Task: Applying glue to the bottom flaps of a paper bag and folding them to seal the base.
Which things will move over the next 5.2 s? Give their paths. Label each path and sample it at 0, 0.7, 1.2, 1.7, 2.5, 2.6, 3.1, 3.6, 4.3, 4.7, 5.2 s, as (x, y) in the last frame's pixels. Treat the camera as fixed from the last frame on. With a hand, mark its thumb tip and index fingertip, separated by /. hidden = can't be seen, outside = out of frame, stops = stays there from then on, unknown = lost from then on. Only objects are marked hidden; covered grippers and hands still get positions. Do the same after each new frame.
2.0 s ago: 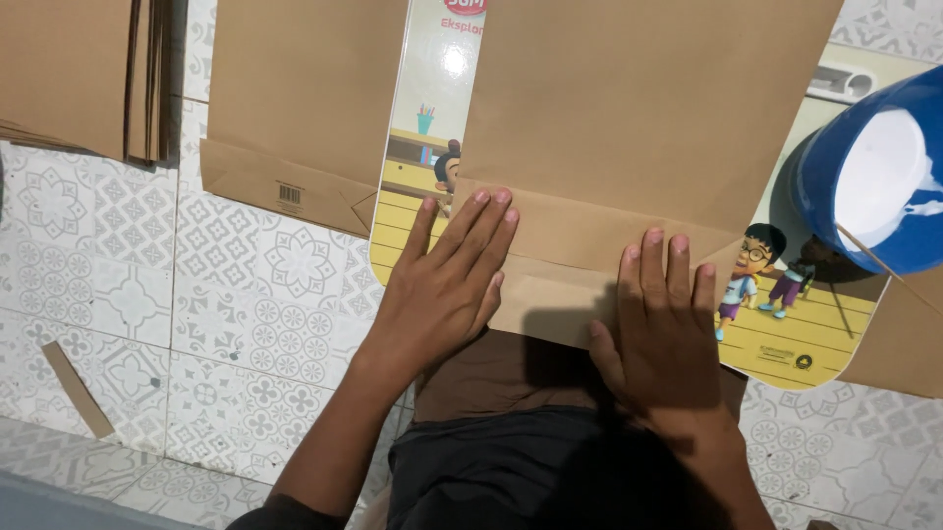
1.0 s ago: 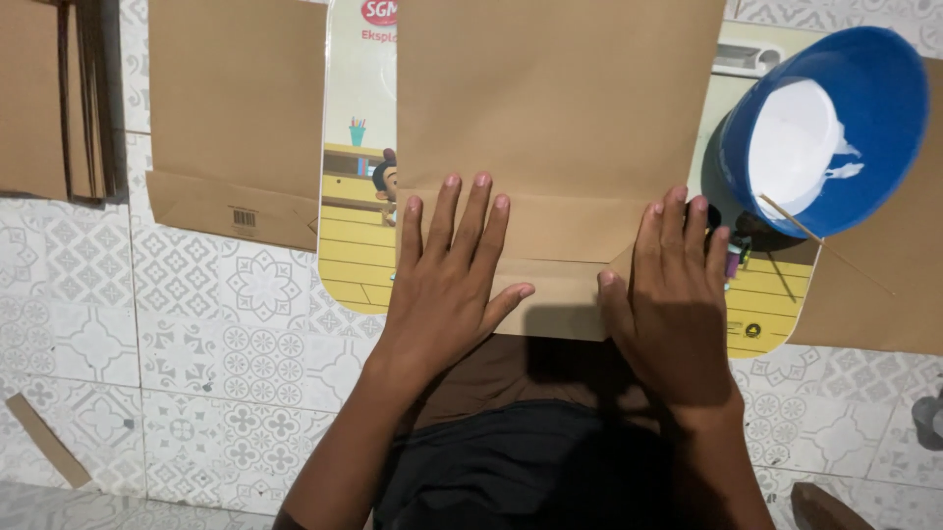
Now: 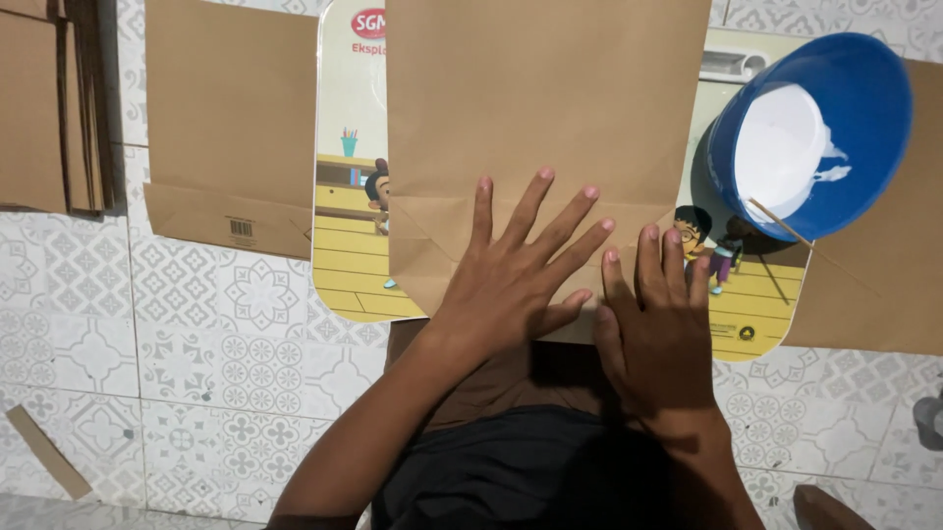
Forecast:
left hand: (591, 298)/(607, 218) (593, 296)/(622, 251) (610, 293)/(625, 222) (586, 291)/(617, 237) (598, 294)/(615, 227) (600, 304)/(617, 211) (597, 302)/(618, 206) (596, 306)/(628, 234) (590, 302)/(617, 243) (564, 307)/(572, 210) (521, 311)/(472, 211)
right hand: (597, 308)/(608, 255) (585, 288)/(624, 224) (580, 290)/(639, 216) (577, 277)/(650, 211) (573, 283)/(645, 212) (581, 287)/(644, 212) (565, 333)/(601, 264) (626, 295)/(629, 260) (582, 271)/(650, 215) (550, 318)/(599, 250) (536, 323)/(588, 251)

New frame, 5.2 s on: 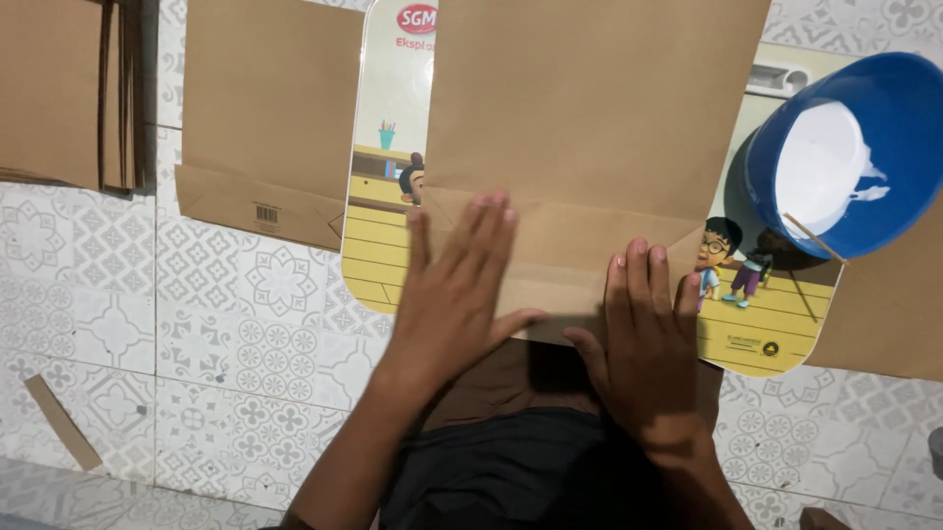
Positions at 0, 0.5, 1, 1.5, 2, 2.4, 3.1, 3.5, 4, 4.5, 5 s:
left hand: (547, 314)/(505, 210) (510, 322)/(466, 205) (490, 312)/(443, 190) (488, 295)/(436, 186) (470, 277)/(435, 189) (470, 279)/(449, 199) (475, 281)/(448, 203) (486, 274)/(455, 196) (496, 298)/(483, 219) (542, 307)/(515, 213) (595, 289)/(593, 206)
right hand: (561, 326)/(618, 258) (469, 335)/(495, 249) (439, 317)/(463, 229) (454, 321)/(469, 240) (457, 329)/(471, 246) (446, 308)/(463, 231) (461, 321)/(476, 244) (466, 324)/(488, 243) (518, 295)/(571, 214) (568, 299)/(639, 222) (552, 337)/(607, 257)

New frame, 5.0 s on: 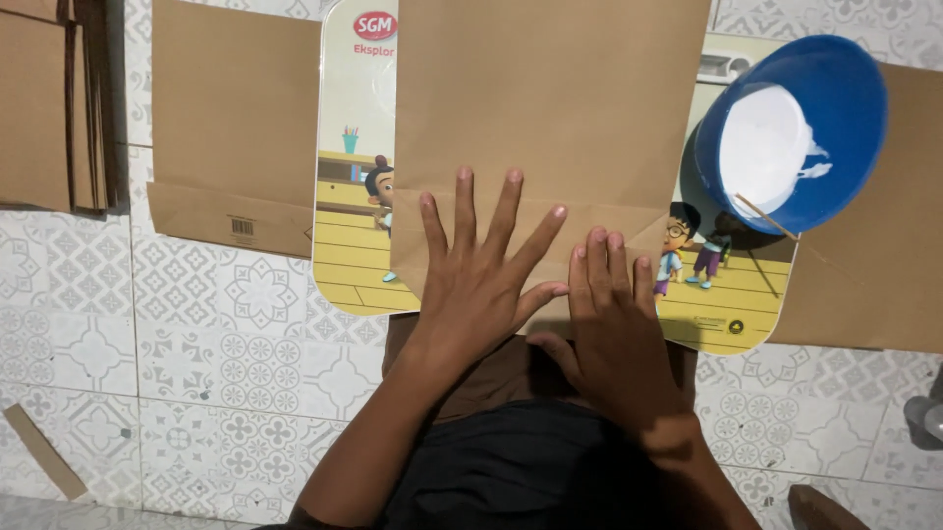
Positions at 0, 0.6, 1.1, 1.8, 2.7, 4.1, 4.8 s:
thin wooden glue stick: (796, 238) (796, 238) (796, 238) (796, 238) (796, 238) (836, 219) (822, 213)
left hand: (569, 285)/(560, 204) (597, 309)/(608, 232) (600, 322)/(604, 229) (593, 325)/(618, 244) (608, 291)/(592, 184) (449, 242)/(429, 168) (447, 242)/(434, 174)
right hand: (529, 334)/(578, 253) (590, 291)/(644, 225) (586, 310)/(621, 249) (578, 282)/(644, 218) (788, 331)/(790, 346) (880, 219)/(888, 233) (860, 203)/(871, 217)

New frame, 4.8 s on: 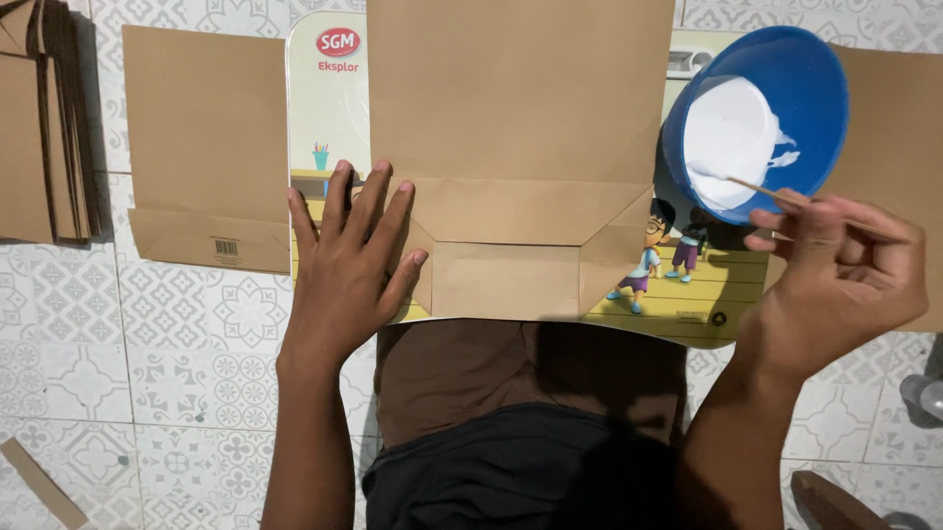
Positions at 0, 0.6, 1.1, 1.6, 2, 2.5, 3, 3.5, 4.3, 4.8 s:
brown paper bag with folded base: (514, 150) (509, 150) (509, 152) (517, 163) (515, 172) stops
thin wooden glue stick: (793, 202) (839, 204) (840, 209) (577, 315) (528, 324) (515, 328) (511, 333) (511, 334) (529, 339) (535, 343)
right hand: (827, 191)/(839, 204) (866, 205)/(866, 206) (874, 222)/(863, 212) (598, 312)/(598, 306) (536, 321)/(544, 312) (519, 327)/(527, 316) (514, 336)/(521, 323) (514, 336)/(521, 322) (536, 339)/(539, 327) (539, 345)/(544, 331)

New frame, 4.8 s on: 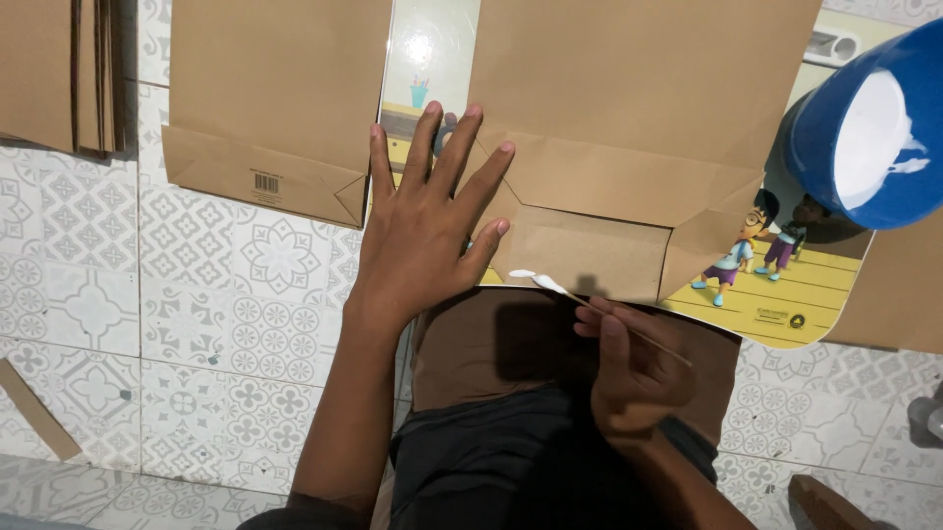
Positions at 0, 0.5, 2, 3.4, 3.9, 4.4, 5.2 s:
thin wooden glue stick: (611, 319) (618, 322) (666, 330) (704, 333) (704, 334) (703, 335) (696, 331)
right hand: (610, 322)/(617, 308) (616, 321)/(618, 309) (669, 333)/(676, 320) (708, 330)/(708, 326) (710, 328)/(709, 328) (710, 329)/(713, 330) (698, 323)/(703, 325)

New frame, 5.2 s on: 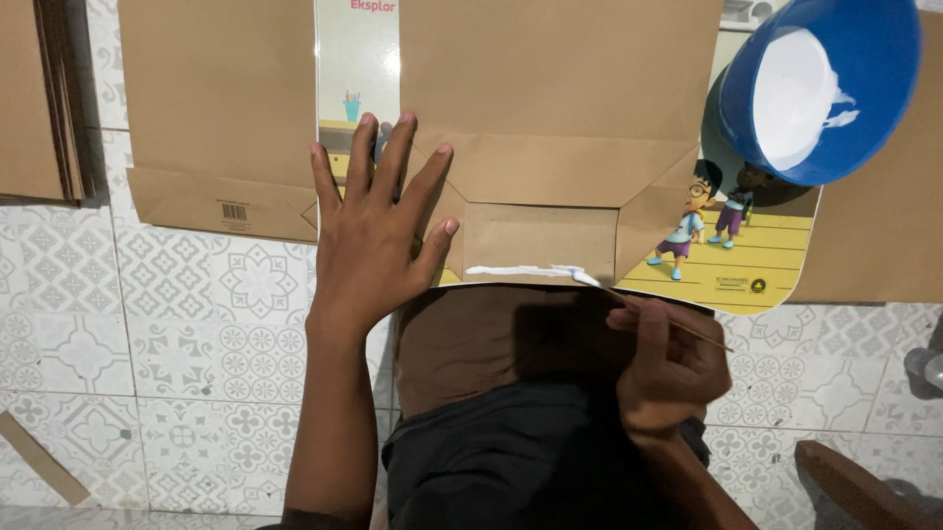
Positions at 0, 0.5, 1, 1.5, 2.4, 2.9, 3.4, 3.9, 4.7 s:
thin wooden glue stick: (651, 311) (663, 309) (669, 309) (670, 309) (669, 315) (673, 318) (672, 333) (627, 333) (642, 326)
right hand: (652, 302)/(657, 304) (669, 300)/(674, 303) (673, 300)/(678, 304) (675, 301)/(681, 306) (673, 303)/(671, 305) (679, 305)/(664, 307) (670, 314)/(657, 311) (621, 322)/(626, 318) (638, 313)/(636, 305)

